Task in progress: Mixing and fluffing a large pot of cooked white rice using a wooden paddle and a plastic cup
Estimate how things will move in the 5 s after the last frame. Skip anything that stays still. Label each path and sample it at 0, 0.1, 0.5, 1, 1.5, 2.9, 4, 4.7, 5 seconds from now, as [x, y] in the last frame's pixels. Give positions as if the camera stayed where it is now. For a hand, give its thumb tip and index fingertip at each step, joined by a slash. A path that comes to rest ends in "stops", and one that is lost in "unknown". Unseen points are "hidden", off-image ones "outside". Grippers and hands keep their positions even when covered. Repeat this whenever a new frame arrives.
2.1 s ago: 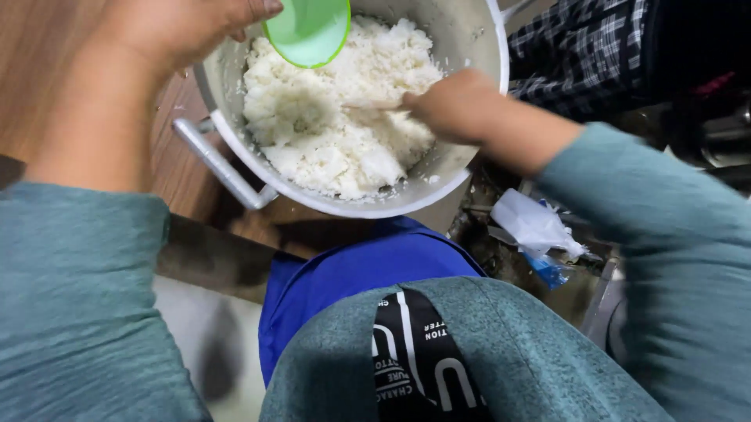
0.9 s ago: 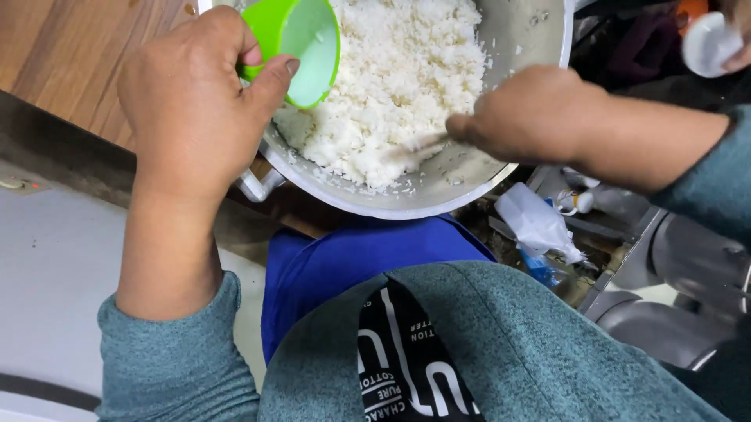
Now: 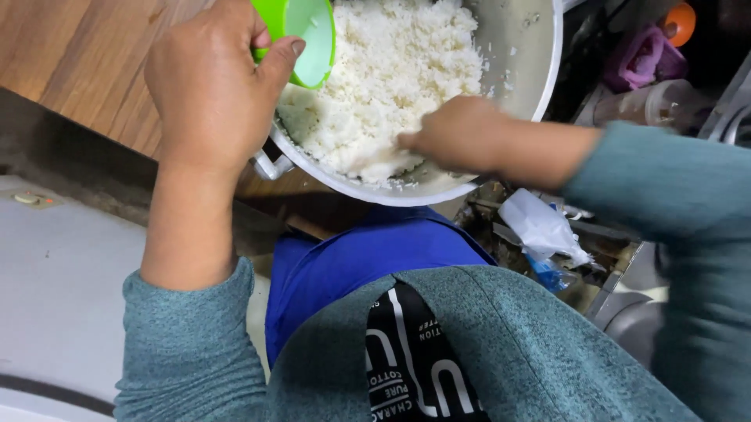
green plastic cup: [296, 38] [294, 38] [300, 29] [339, 28] [319, 7] [298, 31] [296, 15] [289, 11] [283, 15]
wooden rice paddle: [385, 155] [368, 147] [373, 109] [394, 114] hidden [391, 106] outside [446, 27] [444, 43]
large metal pot of rice: [393, 64] [392, 66] [396, 58] [391, 25] [360, 7] [401, 70] [396, 57] [387, 50] [384, 51]
left hand: [292, 43]/[249, 58] [292, 39]/[249, 60] [291, 38]/[251, 51] [415, 100]/[388, 102] [608, 262]/[631, 250] [283, 25]/[243, 45] [287, 12]/[243, 39] [290, 20]/[245, 36] [292, 17]/[247, 36]
right hand: [426, 152]/[426, 145] [390, 141]/[413, 143] [414, 104]/[405, 97] [420, 96]/[419, 109] [390, 101]/[394, 111] [420, 97]/[461, 94] [478, 19]/[504, 32] [492, 52]/[480, 43] [482, 72]/[476, 63]

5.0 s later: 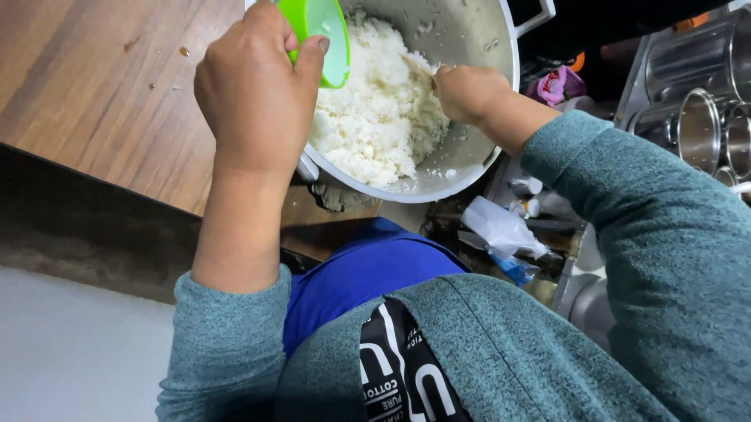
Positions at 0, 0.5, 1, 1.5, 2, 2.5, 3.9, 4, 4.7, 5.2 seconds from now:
green plastic cup: [315, 40] [319, 44] [315, 45] [342, 3] [441, 16] [462, 38] outside outside outside [492, 21]
wooden rice paddle: [422, 68] [430, 97] [403, 128] [418, 110] [448, 80] [457, 86] [448, 67] [471, 39] [470, 18] [503, 9]
large metal pot of rice: [385, 73] [386, 77] [386, 66] [399, 58] stops
left hand: [319, 42]/[285, 57] [323, 44]/[288, 58] [317, 56]/[288, 63] [342, 53]/[298, 48] [425, 74]/[407, 66] [455, 91]/[426, 88] outside outside outside [487, 90]/[449, 89]
right hand: [459, 90]/[449, 84] [437, 107]/[441, 116] [440, 143]/[436, 141] [427, 134]/[410, 124] [453, 114]/[445, 105] [455, 114]/[446, 104] [501, 107]/[485, 88] [518, 90]/[507, 76] [484, 82]/[482, 84] [471, 66]/[490, 22]

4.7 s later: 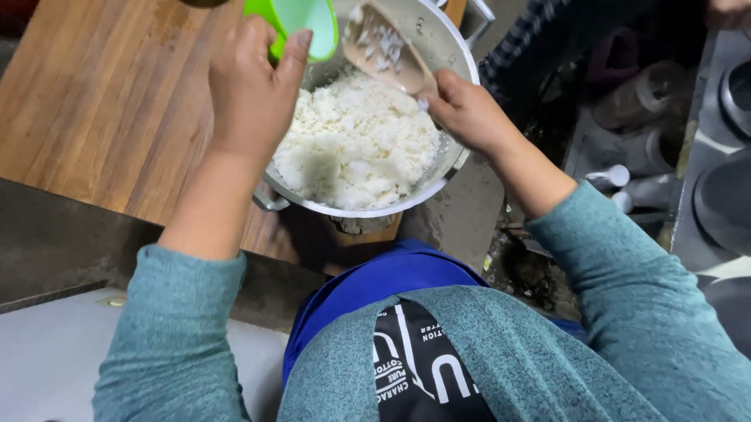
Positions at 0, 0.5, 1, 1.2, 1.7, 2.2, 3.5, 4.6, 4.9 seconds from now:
green plastic cup: [296, 25] [345, 67] [357, 76] [362, 83] [282, 109] [262, 120] [253, 115] [250, 108] [249, 110]
wooden rice paddle: [390, 53] [408, 39] [404, 40] [403, 41] [370, 57] [369, 61] [377, 70] [379, 123] [359, 120]
large metal pot of rice: [358, 100] [358, 100] [358, 100] [358, 100] [358, 100] [342, 104] [341, 115] stops
left hand: [303, 35]/[271, 62] [366, 116]/[330, 124] [376, 129]/[340, 136] [377, 136]/[343, 139] [293, 150]/[271, 151] [290, 140]/[268, 161] [288, 145]/[268, 153] [285, 138]/[266, 146] [281, 141]/[262, 151]
right hand: [418, 99]/[424, 100] [392, 92]/[407, 50] [396, 83]/[398, 44] [390, 86]/[394, 41] [421, 61]/[407, 55] [406, 69]/[402, 63] [413, 73]/[410, 71] [379, 131]/[391, 129] [374, 118]/[383, 116]

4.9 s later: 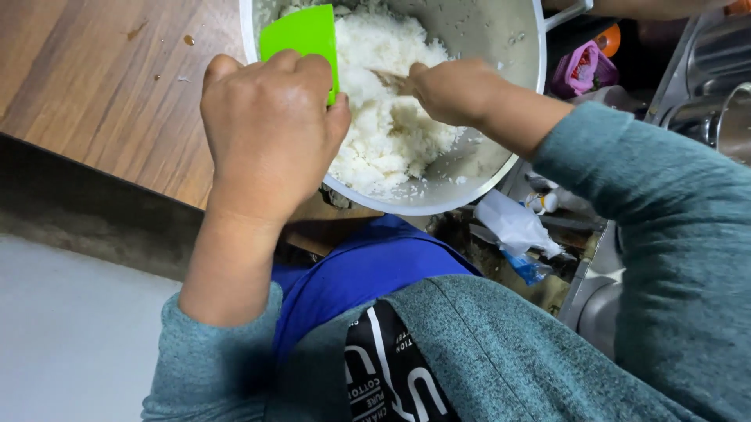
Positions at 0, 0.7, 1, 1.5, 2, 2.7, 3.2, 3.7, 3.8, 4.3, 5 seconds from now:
wooden rice paddle: [394, 81] [364, 79] [358, 93] [359, 92] [358, 86] [342, 104] [364, 25] [355, 70] [345, 101] outside [394, 25]
large metal pot of rice: [392, 70] [398, 67] [401, 69] [405, 69] [407, 71] [413, 69] [415, 53] [417, 59] [414, 59] [403, 57] [404, 51]
right hand: [418, 85]/[421, 83] [397, 89]/[387, 75] [391, 98]/[390, 90] [401, 95]/[390, 88] [395, 86]/[395, 81] [374, 105]/[351, 107] [405, 25]/[395, 18] [369, 66]/[375, 65] [356, 104]/[342, 103] [428, 6]/outside [401, 37]/[406, 47]

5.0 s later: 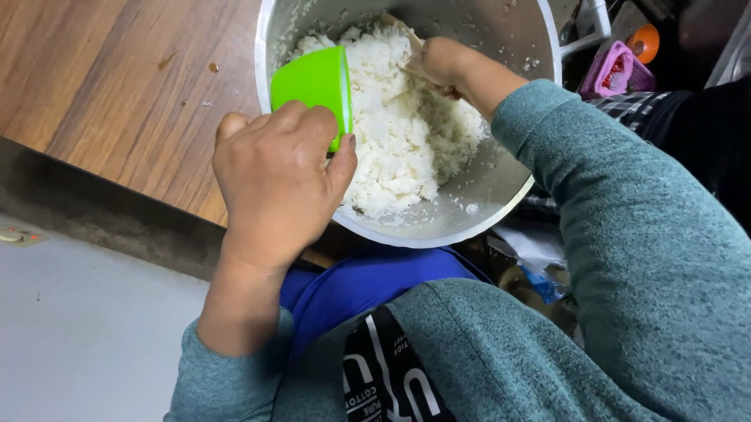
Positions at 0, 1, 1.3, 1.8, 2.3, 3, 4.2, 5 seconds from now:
wooden rice paddle: [411, 49] [378, 72] [361, 119] [380, 136] [370, 48] [361, 71] [395, 123] [445, 79]
large metal pot of rice: [408, 100] [411, 105] [408, 106] [415, 111] [417, 107] [417, 102] [419, 110] [400, 116]
left hand: [341, 133]/[320, 158] [335, 131]/[313, 154] [336, 129]/[310, 149] [336, 128]/[310, 143] stops
right hand: [417, 61]/[422, 70] [433, 100]/[414, 86] [390, 139]/[390, 134] [418, 136]/[423, 129] [397, 66]/[396, 70] [391, 77]/[386, 68] [415, 114]/[410, 125] [486, 77]/[492, 96]

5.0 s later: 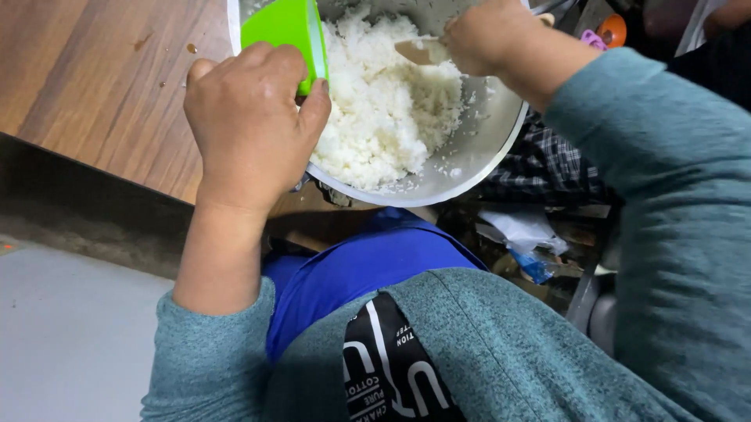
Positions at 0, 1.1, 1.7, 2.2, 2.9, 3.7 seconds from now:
green plastic cup: [286, 38] [318, 42] [318, 36] [309, 35] [293, 6] [298, 17]
wooden rice paddle: [424, 49] [449, 103] [438, 120] [449, 120] [353, 56] [355, 59]
large metal pot of rice: [380, 68] [393, 75] [398, 69] [394, 67] [408, 57] [412, 63]
left hand: [317, 82]/[290, 97] [312, 42]/[302, 39] [316, 44]/[286, 62] [313, 50]/[280, 64] stops
right hand: [463, 44]/[470, 65] [488, 87]/[504, 105] [465, 110]/[470, 128] [456, 136]/[473, 134] [388, 73]/[371, 64] [380, 67]/[377, 57]

